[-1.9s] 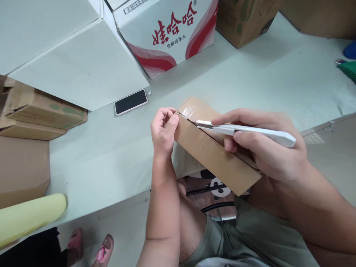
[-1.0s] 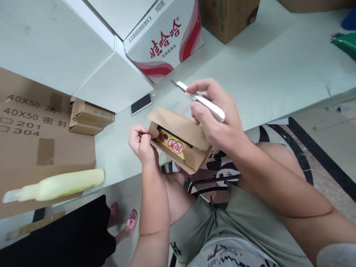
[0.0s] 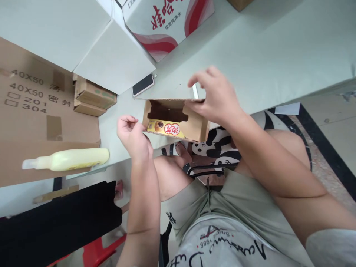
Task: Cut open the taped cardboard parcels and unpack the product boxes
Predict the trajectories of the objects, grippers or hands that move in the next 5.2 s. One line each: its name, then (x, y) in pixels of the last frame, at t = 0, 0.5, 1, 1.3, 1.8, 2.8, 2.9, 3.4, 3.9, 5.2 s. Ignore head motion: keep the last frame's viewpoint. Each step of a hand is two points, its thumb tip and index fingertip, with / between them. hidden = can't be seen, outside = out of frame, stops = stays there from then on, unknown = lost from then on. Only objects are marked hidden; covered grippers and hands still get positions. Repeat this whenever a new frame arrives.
plain brown cardboard parcel: (175, 121) (163, 129) (156, 125) (158, 121) (159, 112) (140, 118) stops
yellow snack box: (167, 129) (170, 134) (167, 125) (166, 120) (90, 66) (225, 12) outside (260, 35) (243, 42) hidden
left hand: (142, 126)/(133, 124) (171, 139)/(177, 129) unknown
right hand: (187, 103)/(186, 89) (176, 119)/(172, 119) (169, 122)/(172, 123) (174, 113)/(170, 115) (186, 97)/(179, 101) outside/(264, 3) outside/(270, 12) (264, 41)/(259, 56) (252, 44)/(252, 53) outside

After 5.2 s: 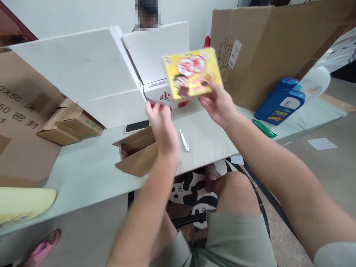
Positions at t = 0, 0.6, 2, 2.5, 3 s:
plain brown cardboard parcel: (139, 151) (139, 151) (171, 104) (202, 110) hidden
yellow snack box: (192, 73) (216, 107) hidden (163, 107) (163, 107)
right hand: (208, 86)/(205, 91) (226, 107)/(229, 107) (211, 113)/(205, 112) (231, 111)/(228, 108) unknown

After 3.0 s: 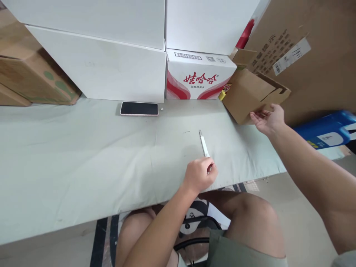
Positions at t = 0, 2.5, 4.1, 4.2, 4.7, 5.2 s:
white utility knife: (204, 145) (204, 145) (256, 180) (259, 185) (257, 193) (257, 195)
plain brown cardboard parcel: (10, 95) (193, 161) (221, 185) (221, 185) (219, 182) (219, 182)
left hand: (213, 167)/(211, 173) (155, 144)/(158, 138) (197, 162)/(195, 157) (197, 162)/(195, 157) (198, 159)/(195, 155) (197, 159)/(196, 155)

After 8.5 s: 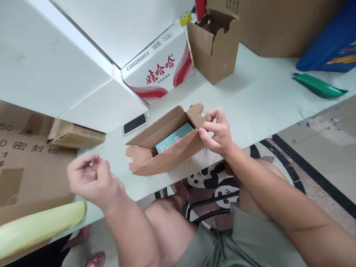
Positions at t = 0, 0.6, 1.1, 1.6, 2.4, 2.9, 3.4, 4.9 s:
plain brown cardboard parcel: (167, 142) (175, 140) (167, 140) (173, 139) (171, 127) (189, 105) (178, 112) (178, 112)
teal and white product box: (174, 139) hidden hidden hidden (158, 129) (160, 159) (161, 207) (127, 169)
left hand: (110, 158)/(104, 159) (190, 137)/(186, 132) unknown
right hand: (199, 129)/(204, 137) (191, 144)/(195, 109) (187, 152)/(182, 112) (192, 151)/(185, 113) (182, 154)/(186, 115) (186, 132)/(201, 100) (201, 222)/(171, 190) (148, 196)/(157, 144)

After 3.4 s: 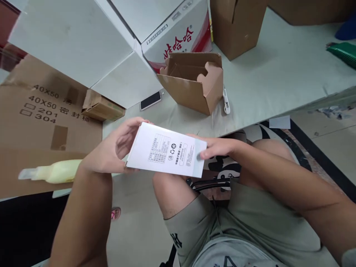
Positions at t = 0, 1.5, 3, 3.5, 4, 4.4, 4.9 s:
plain brown cardboard parcel: (193, 82) (193, 82) (193, 82) (193, 82) (193, 82) (174, 87) (182, 87)
teal and white product box: (167, 151) (143, 107) (250, 51) (231, 35) (205, 31) stops
left hand: (143, 175)/(152, 126) (134, 127)/(148, 104) (177, 121)/(171, 128) (180, 112)/(174, 120) (175, 113)/(169, 120) (167, 118)/(161, 126) (161, 119)/(155, 128)
right hand: (197, 160)/(176, 144) (158, 132)/(167, 99) (260, 52)/(263, 55) (241, 32)/(242, 40) (221, 40)/(219, 49) (195, 67)/(202, 55) (219, 80)/(221, 72)

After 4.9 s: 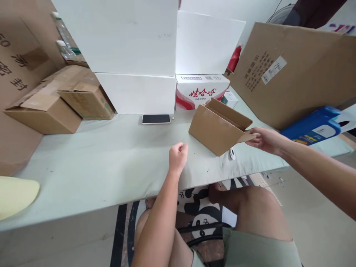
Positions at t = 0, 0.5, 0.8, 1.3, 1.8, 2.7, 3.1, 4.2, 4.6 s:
white utility knife: (231, 153) (231, 153) (231, 153) (231, 153) (231, 153) (231, 153) (231, 153) (231, 153) (232, 144)
plain brown cardboard parcel: (221, 127) (241, 110) (261, 114) (247, 106) (238, 97) stops
taped cardboard parcel with green print: (88, 94) (88, 94) (88, 94) (88, 94) (88, 94) (88, 94) (90, 99) (170, 151) (182, 152)
left hand: (185, 145)/(178, 153) (187, 147)/(179, 152) (188, 145)/(180, 151) (188, 144)/(181, 150) (188, 142)/(181, 148) (140, 151)/(130, 164) (130, 153)/(119, 165) (137, 143)/(127, 138) (151, 141)/(142, 136)
right hand: (247, 134)/(248, 129) (263, 129)/(256, 127) (281, 125)/(275, 123) (263, 115)/(258, 114) (238, 108)/(235, 112) (104, 121)/(100, 110) (83, 110)/(79, 104) (220, 150)/(218, 146) (230, 149)/(231, 143)

